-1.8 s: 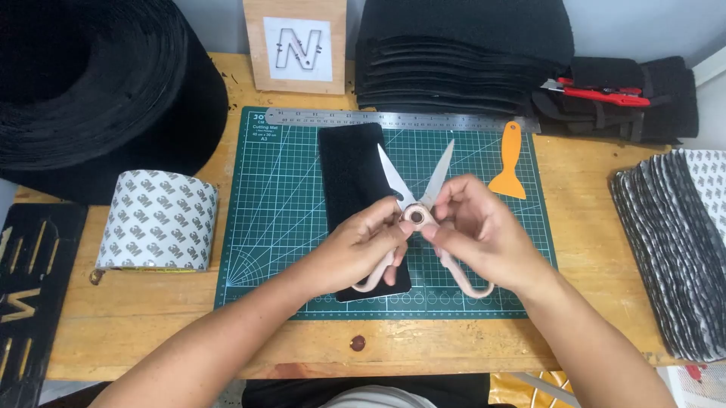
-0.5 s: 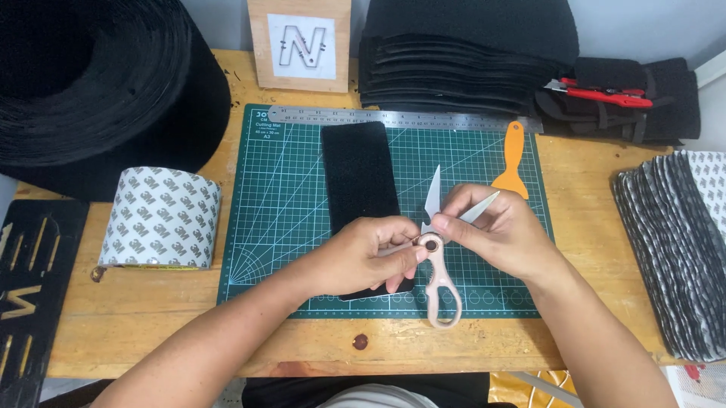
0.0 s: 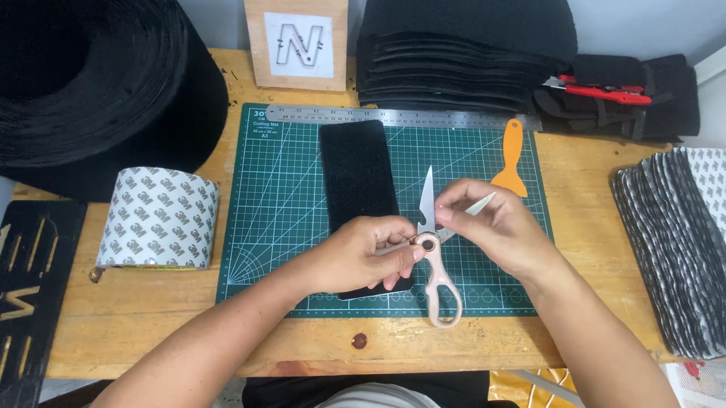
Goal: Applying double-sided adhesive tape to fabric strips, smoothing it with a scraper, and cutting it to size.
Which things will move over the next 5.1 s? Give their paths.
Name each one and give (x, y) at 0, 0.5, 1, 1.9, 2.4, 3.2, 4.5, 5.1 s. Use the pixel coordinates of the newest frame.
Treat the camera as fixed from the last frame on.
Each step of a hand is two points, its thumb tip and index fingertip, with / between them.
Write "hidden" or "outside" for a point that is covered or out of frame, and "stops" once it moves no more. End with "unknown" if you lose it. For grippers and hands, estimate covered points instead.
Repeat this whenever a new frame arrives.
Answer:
beige-handled scissors: (428, 244) (427, 247) (426, 245) (407, 213) (382, 188) (388, 190) (552, 185) (550, 239)
left hand: (415, 255)/(424, 255) (416, 255)/(427, 255) (412, 254)/(425, 252) (402, 221)/(405, 230) (386, 188)/(391, 196) (394, 193)/(392, 193) (360, 173)/(368, 163) (380, 194)/(384, 183)
right hand: (436, 212)/(432, 214) (443, 213)/(437, 222) (443, 228)/(437, 227) (528, 190)/(522, 195) (457, 346)/(467, 333) (482, 165)/(464, 187) (576, 185)/(594, 171) (523, 150)/(511, 152)

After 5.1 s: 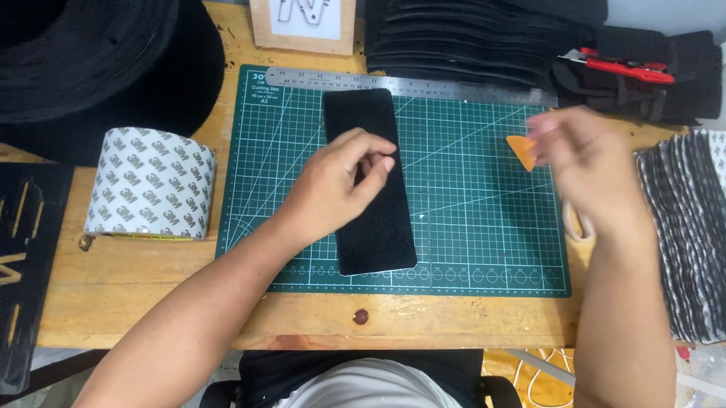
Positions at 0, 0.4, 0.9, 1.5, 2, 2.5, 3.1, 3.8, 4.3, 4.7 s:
black fabric strip with tape backing: (370, 181) (366, 180) (368, 178) (374, 185) (376, 187) (377, 188) (379, 190) stops
orange plastic scraper: (525, 150) (525, 150) (525, 150) (525, 150) (538, 138) (523, 124) (501, 150) (447, 183) (454, 160) (416, 216)
left hand: (389, 167)/(394, 155) (394, 194)/(393, 182) (382, 181)/(374, 156) (380, 185)/(374, 150) (381, 184)/(375, 150) (382, 185)/(376, 151) (382, 184)/(376, 151) (411, 187)/(401, 190) (362, 150)/(380, 128) (363, 152)/(371, 137)
right hand: (542, 124)/(527, 126) (507, 146)/(517, 159) (547, 154)/(550, 136) (530, 156)/(514, 135) (520, 163)/(533, 145) (523, 155)/(519, 107) (498, 159)/(488, 132) (444, 195)/(443, 148) (438, 167)/(427, 155) (429, 229)/(400, 218)

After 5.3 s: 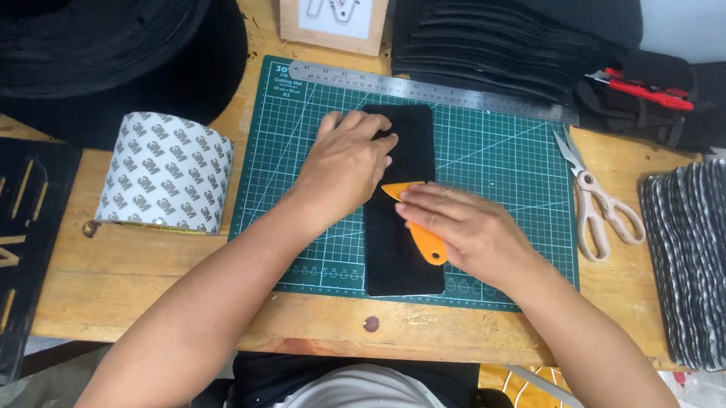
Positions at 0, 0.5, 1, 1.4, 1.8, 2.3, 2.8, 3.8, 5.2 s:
black fabric strip with tape backing: (402, 197) (403, 197) (399, 185) (397, 180) (397, 181) (396, 177) (398, 178) (396, 178) (401, 180)
orange plastic scraper: (419, 223) (416, 243) (476, 192) (461, 209) (456, 216) (451, 215) (427, 232) (414, 235) (444, 307)
left hand: (384, 159)/(392, 144) (388, 157)/(394, 138) (410, 193)/(411, 139) (406, 192)/(405, 140) (405, 193)/(405, 141) (410, 193)/(405, 138) (418, 216)/(408, 139) (414, 221)/(410, 142) (413, 223)/(414, 143)
right hand: (425, 226)/(396, 212) (402, 253)/(393, 235) (461, 206)/(453, 187) (454, 225)/(445, 224) (449, 231)/(448, 237) (443, 231)/(435, 228) (420, 248)/(416, 244) (407, 253)/(410, 256) (452, 291)/(432, 301)

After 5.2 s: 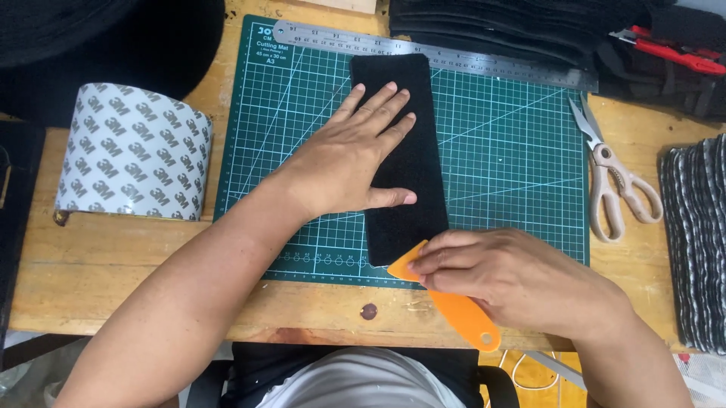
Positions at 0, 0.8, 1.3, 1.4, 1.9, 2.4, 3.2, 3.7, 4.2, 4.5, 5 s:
black fabric strip with tape backing: (400, 156) (400, 158) (399, 160) (401, 160) (404, 163) (403, 178) (417, 182) (408, 163) (431, 123) (413, 132) (415, 151)
orange plastic scraper: (446, 296) (479, 290) (484, 216) (460, 205) (489, 119) (507, 120) (578, 93) (551, 102) (598, 101) (665, 72) (501, 147)
left hand: (413, 204)/(414, 115) (412, 204)/(415, 116) (406, 207)/(404, 125) (403, 209)/(407, 129) (395, 213)/(406, 165) (417, 238)/(416, 176) (418, 247)/(428, 197) (413, 212)/(443, 111) (397, 131)/(408, 94) (393, 150)/(413, 147) (373, 144)/(383, 132)
right hand: (455, 279)/(433, 290) (467, 283)/(449, 292) (466, 244)/(456, 232) (451, 234)/(445, 223) (469, 138)/(472, 130) (488, 143)/(484, 126) (555, 109)/(558, 97) (546, 99)/(518, 112) (586, 110)/(564, 124) (673, 77)/(617, 99) (476, 159)/(469, 145)

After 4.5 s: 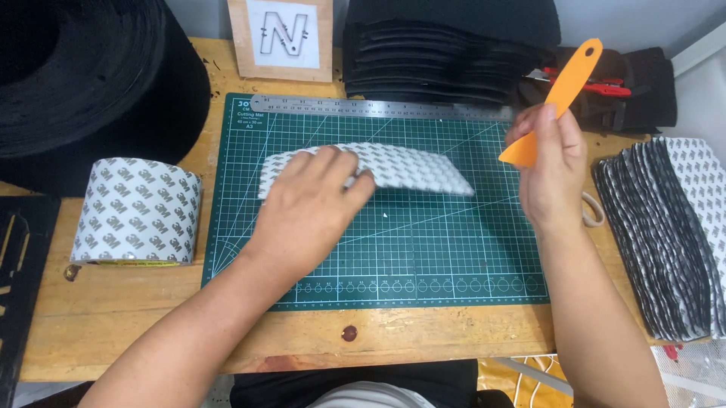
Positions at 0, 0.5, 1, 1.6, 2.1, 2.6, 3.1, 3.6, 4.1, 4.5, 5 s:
black fabric strip with tape backing: (365, 170) (373, 185) (375, 184) (377, 185) (378, 185) (375, 184) (379, 182) (376, 182) (370, 181) (372, 179) (379, 177)
orange plastic scraper: (552, 104) (439, 174) (402, 221) (420, 236) (435, 239) (447, 178) (399, 208) (417, 196) (363, 207) (372, 206) (397, 195)
left hand: (351, 186)/(366, 182) (336, 183)/(344, 173) (341, 187)/(348, 182) (340, 189)/(346, 184) (346, 190)/(350, 181) (341, 193)/(346, 182) (341, 185)/(350, 186) (319, 202)/(338, 179) (302, 205)/(331, 167) (298, 213)/(335, 188) (329, 218)/(344, 207)
right hand: (558, 108)/(526, 127) (422, 186)/(412, 176) (402, 227)/(387, 224) (420, 238)/(405, 238) (438, 246)/(416, 236) (421, 201)/(417, 184) (373, 223)/(373, 208) (392, 209)/(387, 195) (337, 219)/(336, 207) (354, 216)/(355, 207) (380, 205)/(375, 195)

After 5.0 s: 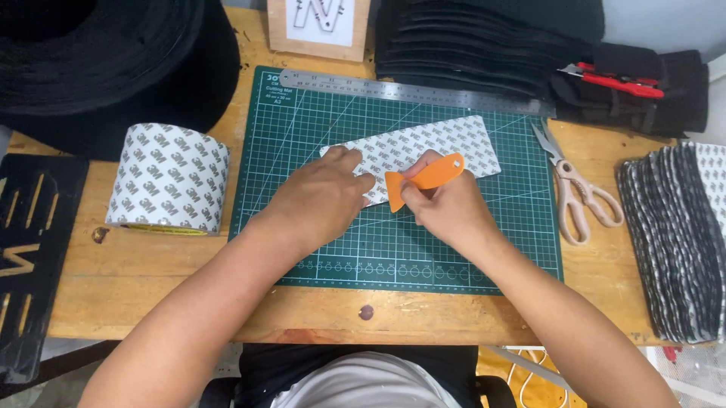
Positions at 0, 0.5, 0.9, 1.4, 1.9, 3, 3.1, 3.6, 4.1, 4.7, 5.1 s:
black fabric strip with tape backing: (406, 161) (411, 159) (411, 159) (412, 157) (412, 158) (422, 156) (422, 156) (421, 158) (423, 159) (421, 162) (413, 170)
orange plastic scraper: (423, 180) (481, 157) (512, 152) (535, 148) (503, 151) (451, 177) (461, 172) (499, 157) (535, 146) (561, 138) (549, 130)
left hand: (354, 199)/(368, 189) (359, 201)/(364, 188) (358, 202)/(362, 191) (358, 202)/(362, 191) (337, 187)/(353, 190) (343, 208)/(351, 219) (344, 209)/(351, 220) (344, 210)/(353, 218) (345, 210)/(356, 216) (335, 209)/(351, 212) (351, 203)/(383, 171)
right hand: (405, 190)/(401, 179) (467, 169)/(456, 157) (499, 165)/(489, 151) (517, 162)/(510, 153) (476, 162)/(471, 147) (435, 188)/(429, 181) (446, 184)/(440, 175) (482, 172)/(475, 162) (515, 163)/(510, 153) (532, 146)/(533, 148) (514, 129)/(521, 127)

